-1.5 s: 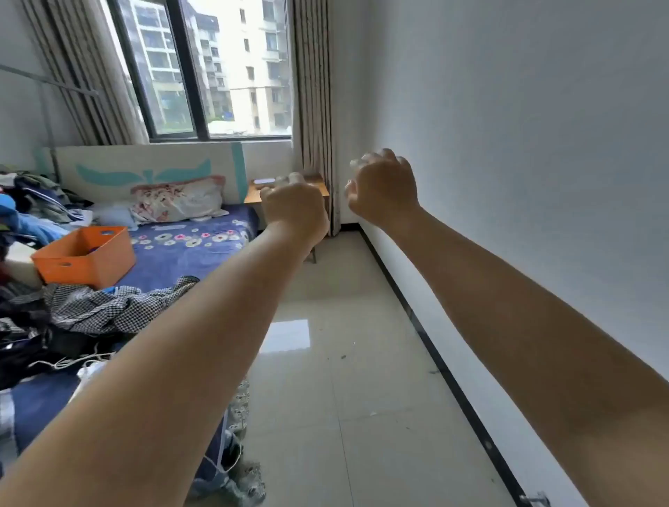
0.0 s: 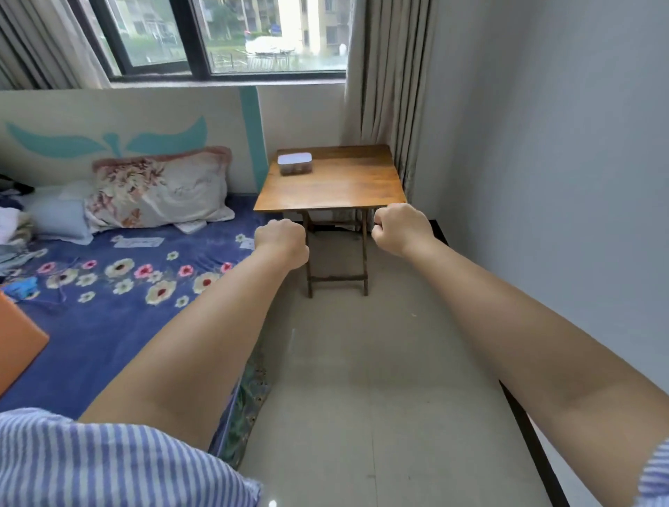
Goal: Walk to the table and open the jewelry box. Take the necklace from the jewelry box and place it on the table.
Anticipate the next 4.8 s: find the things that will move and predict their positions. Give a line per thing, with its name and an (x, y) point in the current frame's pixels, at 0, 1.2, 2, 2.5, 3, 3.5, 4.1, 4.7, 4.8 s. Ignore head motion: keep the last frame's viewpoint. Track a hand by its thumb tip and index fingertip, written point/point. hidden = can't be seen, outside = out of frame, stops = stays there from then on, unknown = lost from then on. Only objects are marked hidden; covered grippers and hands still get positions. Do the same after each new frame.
clear jewelry box with white lid: (295, 163) (295, 163) (294, 161) (286, 170) (290, 176) stops
gold necklace with red pendant: hidden hidden hidden hidden (289, 187) (289, 187) (288, 190) (294, 166) (300, 156)
left hand: (301, 241)/(292, 242) (274, 155)/(273, 159) (284, 166)/(284, 166) (271, 165)/(273, 168) (278, 172)/(278, 171) (271, 184)/(271, 185) (271, 191)/(274, 194) (270, 184)/(274, 187) (278, 173)/(279, 177)
right hand: (381, 221)/(381, 225) (315, 144)/(315, 149) (306, 166)/(308, 170) (303, 167)/(305, 169) (307, 162)/(310, 162) (304, 183)/(310, 180) (291, 185)/(290, 189) (298, 166)/(297, 165) (305, 156)/(304, 152)

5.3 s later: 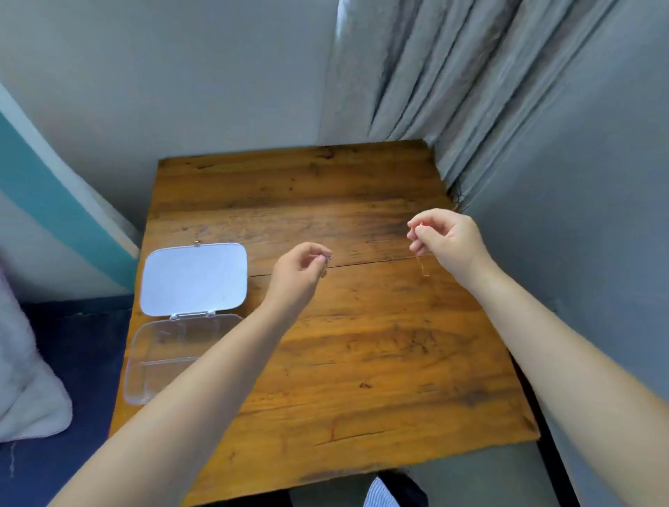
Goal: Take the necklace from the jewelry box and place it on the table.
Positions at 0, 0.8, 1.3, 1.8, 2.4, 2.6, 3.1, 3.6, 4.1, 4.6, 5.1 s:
gold necklace with red pendant: (420, 258) (437, 330) (437, 329) (434, 327) (435, 331) (437, 334) stops
silver necklace with oval pale pendant: (326, 261) (410, 345) (436, 360) (382, 337) (392, 324) (406, 348) (408, 363) (405, 353) stops
silver necklace with small pale pendant: (190, 378) (190, 378) (190, 378) (190, 378) (190, 378) (190, 378) (190, 378) (190, 378) (185, 378) (180, 378) (174, 378)
left hand: (321, 254)/(334, 257) (402, 331)/(414, 336) (422, 352)/(442, 369) (387, 295)/(384, 284) (400, 403)/(410, 387) (418, 414)/(430, 410) (419, 416)/(418, 412) (253, 381)/(252, 376) (180, 381)/(183, 385) (171, 380)/(185, 379) (172, 376)/(172, 382)
right hand: (419, 225)/(406, 227) (457, 385)/(451, 381) (462, 381)/(458, 384) (460, 377)/(451, 363) (460, 384)/(456, 383) (464, 396)/(454, 387) (466, 398)/(455, 384) (362, 353)/(354, 345) (226, 371)/(225, 382) (233, 370)/(230, 378) (238, 371)/(231, 384)

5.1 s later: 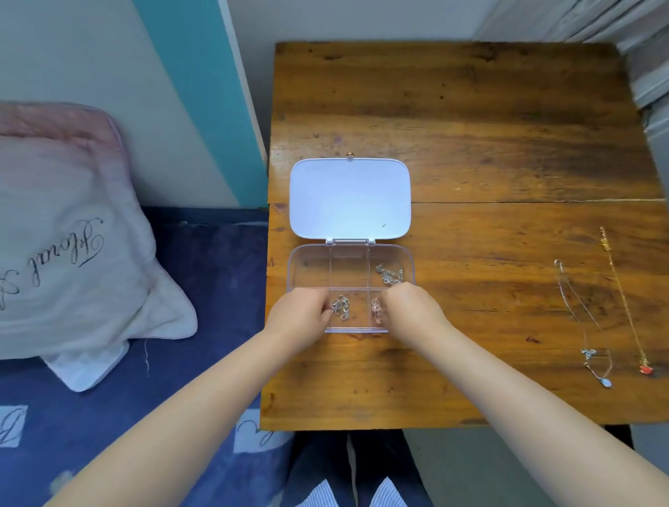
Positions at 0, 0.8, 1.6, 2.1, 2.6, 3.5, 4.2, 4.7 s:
silver necklace with small pale pendant: (341, 306) (386, 263) (592, 68) (552, 146) (554, 154) stops
rose-gold necklace with crystal pendant: (377, 309) (420, 271) (634, 67) (592, 136) (595, 149) stops
thin silver chain necklace: (390, 274) (390, 274) (390, 274) (390, 274) (390, 274) (386, 275) (397, 282) (405, 287)
left hand: (326, 303)/(324, 309) (381, 247)/(384, 257) (615, 59)/(606, 66) (550, 195)/(559, 203) (563, 211)/(548, 210) (283, 303)/(286, 292) (288, 298)/(287, 281) (287, 302)/(289, 285)
right hand: (396, 307)/(396, 321) (463, 248)/(458, 258) (653, 67)/(660, 71) (589, 184)/(593, 189) (599, 199)/(598, 198) (401, 274)/(397, 276) (393, 267)/(386, 280) (418, 282)/(412, 293)

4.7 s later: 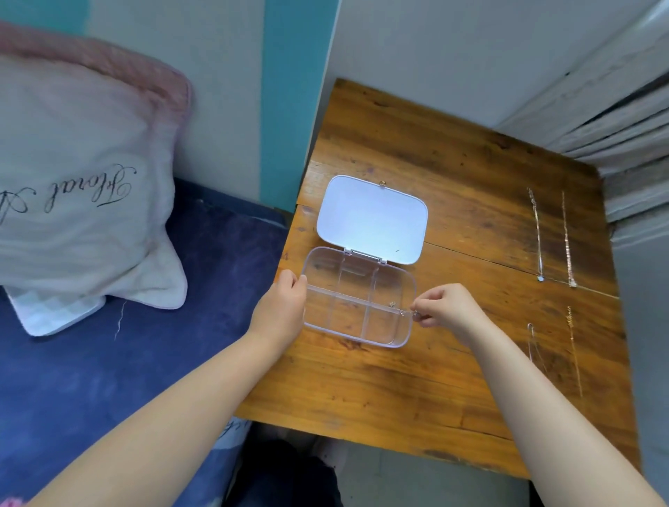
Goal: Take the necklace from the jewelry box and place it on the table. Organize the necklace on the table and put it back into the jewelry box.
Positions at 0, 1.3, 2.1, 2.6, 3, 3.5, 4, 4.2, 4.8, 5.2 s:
gold necklace with red pendant: (576, 361) (576, 361) (576, 361) (576, 361) (567, 370) (576, 386) (630, 404) (614, 385) (402, 288) (390, 274)
silver necklace with oval pale pendant: (535, 347) (535, 347) (535, 347) (535, 347) (538, 383) (542, 380) (610, 456) (606, 465) (373, 287) (360, 266)
thin silver chain necklace: (402, 310) (592, 244) (517, 281) (515, 287) stops
left hand: (294, 295)/(299, 280) (479, 307)/(465, 297) (466, 323)/(456, 292) (468, 332)/(461, 303) (551, 449)/(545, 416) (534, 449)/(534, 443) (607, 442)/(603, 421) (603, 431)/(642, 437) (362, 271)/(379, 264) (357, 248)/(371, 239)
right hand: (418, 307)/(411, 315) (625, 218)/(636, 207) (509, 335)/(501, 328) (564, 379)/(553, 368) (579, 442)/(578, 421) (604, 450)/(600, 453) (651, 405)/outside (641, 383)/outside (412, 268)/(425, 270) (409, 251)/(416, 248)

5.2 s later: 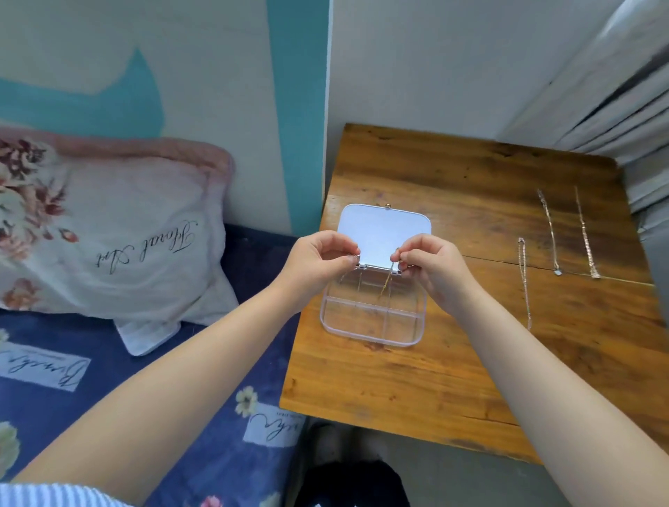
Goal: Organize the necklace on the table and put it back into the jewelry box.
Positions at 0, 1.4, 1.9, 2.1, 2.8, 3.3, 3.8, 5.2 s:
gold necklace with red pendant: (389, 279) (367, 288) stops
silver necklace with oval pale pendant: (359, 274) (341, 286) stops
silver necklace with small pale pendant: (550, 231) (550, 231) (553, 232) (550, 230) (544, 258) (448, 326) (348, 303) (333, 317)
rose-gold necklace with crystal pendant: (584, 233) (584, 233) (589, 233) (590, 229) (610, 248) (589, 297) (427, 292) (368, 328)
left hand: (355, 260)/(360, 252) (501, 267)/(497, 263) (554, 281)/(551, 264) (551, 277)/(550, 270) (528, 270)/(525, 280) (441, 304)/(463, 309) (342, 283)/(357, 293) (326, 307)/(323, 291)
right hand: (400, 259)/(400, 255) (621, 288)/(613, 287) (596, 273)/(582, 262) (604, 274)/(592, 275) (624, 281)/(615, 285) (579, 277)/(593, 280) (426, 279)/(428, 279) (426, 269)/(442, 252)

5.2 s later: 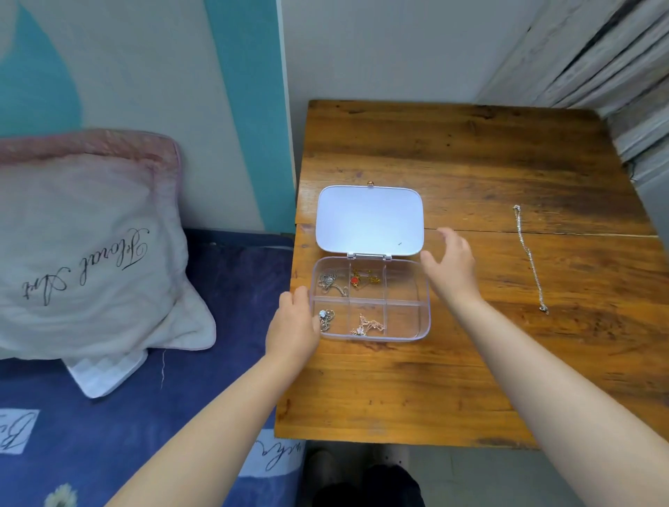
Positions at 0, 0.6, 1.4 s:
clear jewelry box with white lid: (370, 272) (368, 297) (377, 199)
left hand: (315, 309)/(309, 291) (296, 301)/(307, 308) (340, 219)/(334, 204)
right hand: (425, 250)/(440, 228) (431, 293)/(417, 283) (415, 220)/(414, 203)

